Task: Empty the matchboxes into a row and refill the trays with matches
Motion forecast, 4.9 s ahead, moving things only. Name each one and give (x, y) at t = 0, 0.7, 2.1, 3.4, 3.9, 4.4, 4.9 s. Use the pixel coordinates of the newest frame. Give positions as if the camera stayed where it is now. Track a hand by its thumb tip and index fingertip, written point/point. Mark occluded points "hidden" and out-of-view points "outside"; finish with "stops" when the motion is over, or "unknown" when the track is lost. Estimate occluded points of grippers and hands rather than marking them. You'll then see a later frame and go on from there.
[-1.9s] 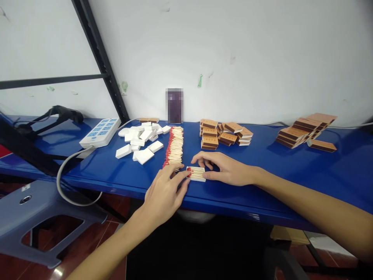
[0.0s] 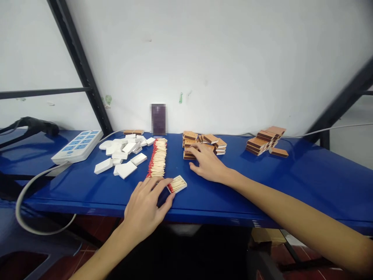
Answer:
white tray filled with matches: (177, 184) (172, 187) (170, 198) hidden hidden hidden hidden
orange matchbox sleeve: (191, 151) (188, 173) (179, 194) (182, 186) stops
left hand: (171, 192)/(172, 182) (168, 193)/(171, 179) (178, 201)/(165, 198) (174, 195)/(171, 183) stops
right hand: (191, 162)/(185, 153) (193, 185)/(182, 179) (181, 211)/(169, 194) (249, 147)/(247, 141) (250, 147)/(244, 140) (260, 136)/(251, 132) (258, 138)/(252, 135)

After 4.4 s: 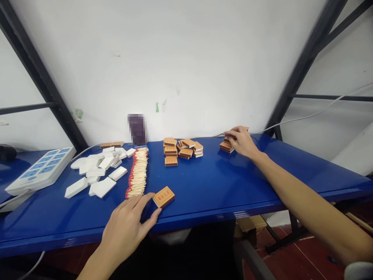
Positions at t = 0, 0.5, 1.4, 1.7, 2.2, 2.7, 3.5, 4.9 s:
orange matchbox sleeve: (164, 197) (164, 197) (164, 198) (164, 197) (168, 199) (207, 166) (220, 152) (220, 152)
orange matchbox sleeve: hidden hidden hidden hidden hidden hidden (198, 153) (186, 172)
left hand: (158, 207)/(153, 195) (158, 207)/(154, 196) (159, 207)/(154, 196) (158, 208)/(154, 196) (160, 208)/(158, 195) (159, 207)/(157, 192) (154, 208)/(156, 200) (109, 189)/(112, 180)
right hand: (229, 137)/(223, 134) (228, 139)/(224, 137) (223, 145)/(225, 132) (222, 146)/(226, 132) (176, 214)/(164, 198) (205, 170)/(200, 168) (194, 150)/(193, 140) (190, 177)/(181, 167)

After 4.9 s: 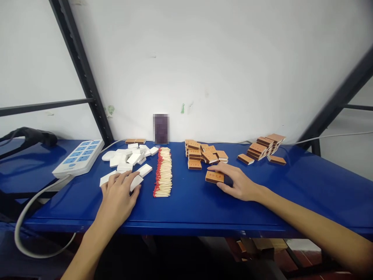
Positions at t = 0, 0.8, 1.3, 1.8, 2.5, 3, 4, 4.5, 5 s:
white matchbox tray: (135, 183) (168, 212) (170, 216) (167, 214) (167, 214) (167, 214) (187, 199) (185, 190) (184, 189)
left hand: (137, 183)/(139, 174) (165, 216)/(174, 198) (165, 225)/(165, 212) (163, 217)/(167, 200) (158, 197)/(162, 198) (157, 197)/(161, 197) (157, 204)/(159, 204) (157, 204)/(162, 201) (157, 204)/(161, 205)
right hand: (217, 182)/(208, 170) (215, 179)/(208, 169) (175, 195)/(167, 190) (174, 193)/(167, 192) (174, 196)/(174, 197) (172, 196)/(175, 200) (193, 205)/(196, 198) (188, 198)/(196, 194) (186, 196)/(192, 192)

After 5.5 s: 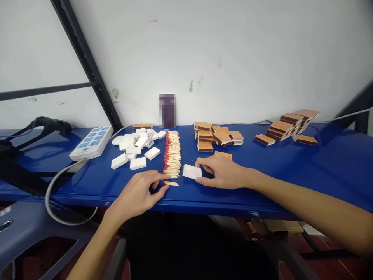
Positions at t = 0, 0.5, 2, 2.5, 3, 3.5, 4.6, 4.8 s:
left hand: (168, 185)/(171, 180) (167, 185)/(170, 182) (167, 188)/(169, 188) (171, 192)/(172, 178) (171, 193)/(172, 179) (170, 193)/(172, 181) (171, 193)/(170, 180) (171, 193)/(169, 179)

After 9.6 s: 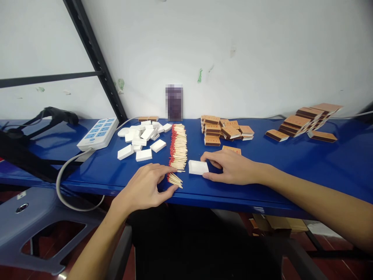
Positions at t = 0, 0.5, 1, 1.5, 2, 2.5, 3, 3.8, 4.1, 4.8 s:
white matchbox tray: (198, 167) (199, 169) hidden hidden hidden (196, 177) (196, 177) (196, 177) (195, 173) (194, 173)
small bunch of red-tipped matches: (175, 180) (176, 179) (174, 179) (172, 181) (169, 178) (164, 178) (168, 171) (193, 172) stops
left hand: (177, 185)/(177, 171) (178, 179)/(176, 178) (168, 166)/(170, 171) (161, 162)/(162, 172) (160, 160)/(161, 170) (147, 157)/(150, 168) (155, 163)/(157, 173) (184, 184)/(185, 175) (185, 183)/(186, 177) (185, 187)/(191, 176)
right hand: (202, 176)/(207, 169) (203, 178)/(207, 170) (180, 187)/(180, 183) (176, 185)/(174, 181) (176, 184)/(177, 183) (171, 179)/(171, 180) (178, 173)/(178, 174) (199, 173)/(197, 177) (199, 169)/(193, 170) (196, 172)/(196, 172)

